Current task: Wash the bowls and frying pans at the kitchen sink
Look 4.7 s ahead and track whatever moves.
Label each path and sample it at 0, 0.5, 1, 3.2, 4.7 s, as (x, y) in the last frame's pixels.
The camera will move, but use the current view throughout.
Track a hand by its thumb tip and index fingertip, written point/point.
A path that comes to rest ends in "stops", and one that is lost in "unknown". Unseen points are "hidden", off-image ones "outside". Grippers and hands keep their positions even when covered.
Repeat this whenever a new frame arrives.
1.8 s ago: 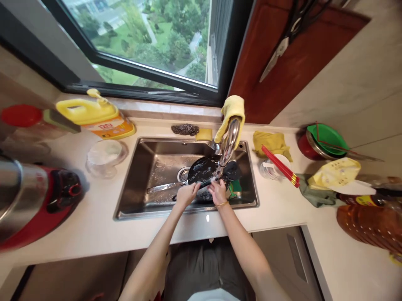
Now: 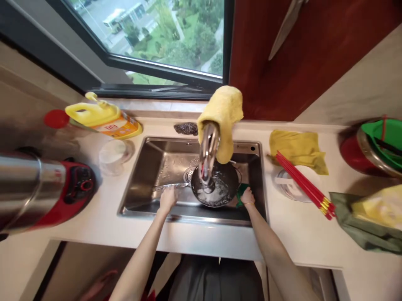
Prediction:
large black frying pan with steel handle: (215, 184) (213, 181) (200, 183) (217, 183) (213, 183)
green and yellow sponge: hidden (241, 203) (220, 193) (204, 182) (201, 173)
left hand: (176, 192)/(177, 185) (177, 189)/(176, 189) (161, 186)/(162, 188) (178, 188)/(181, 188) (179, 191)/(180, 190)

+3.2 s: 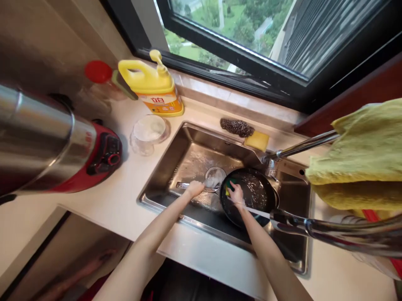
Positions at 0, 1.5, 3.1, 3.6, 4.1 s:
large black frying pan with steel handle: (247, 197) (246, 197) (241, 196) stops
green and yellow sponge: (229, 189) (229, 179) hidden (225, 187) (229, 204)
right hand: (230, 188)/(231, 182) (228, 180)/(235, 174) unknown

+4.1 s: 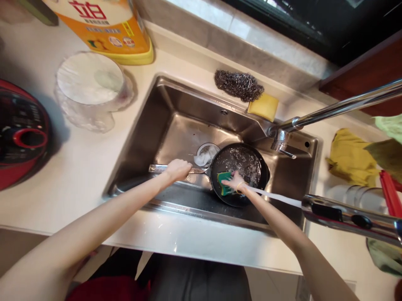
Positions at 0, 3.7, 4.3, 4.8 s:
large black frying pan with steel handle: (238, 174) (236, 174) (254, 178) (222, 167)
green and yellow sponge: (225, 183) (250, 170) (258, 179) (267, 190)
left hand: (187, 172)/(187, 171) (186, 188)/(179, 192) (214, 226)/(205, 215) (115, 253)/(139, 225)
right hand: (224, 180)/(229, 175) (253, 169)/(249, 166) unknown

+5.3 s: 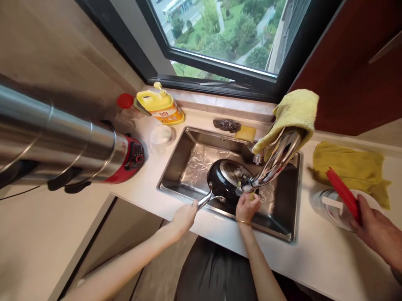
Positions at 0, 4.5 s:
large black frying pan with steel handle: (230, 183) (192, 177)
left hand: (187, 212)/(195, 204) (138, 253)/(147, 238)
right hand: (242, 196)/(241, 187) (130, 245)/(128, 239)

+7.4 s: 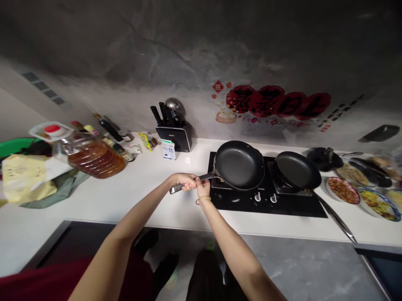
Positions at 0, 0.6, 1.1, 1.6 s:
large black frying pan with steel handle: (239, 166) (233, 161) (219, 164) hidden
left hand: (193, 189)/(194, 185) (194, 171)/(191, 169) (149, 228)/(157, 225) outside
right hand: (198, 177)/(200, 181) (195, 168)/(196, 168) (159, 219)/(165, 229) outside/(38, 300)

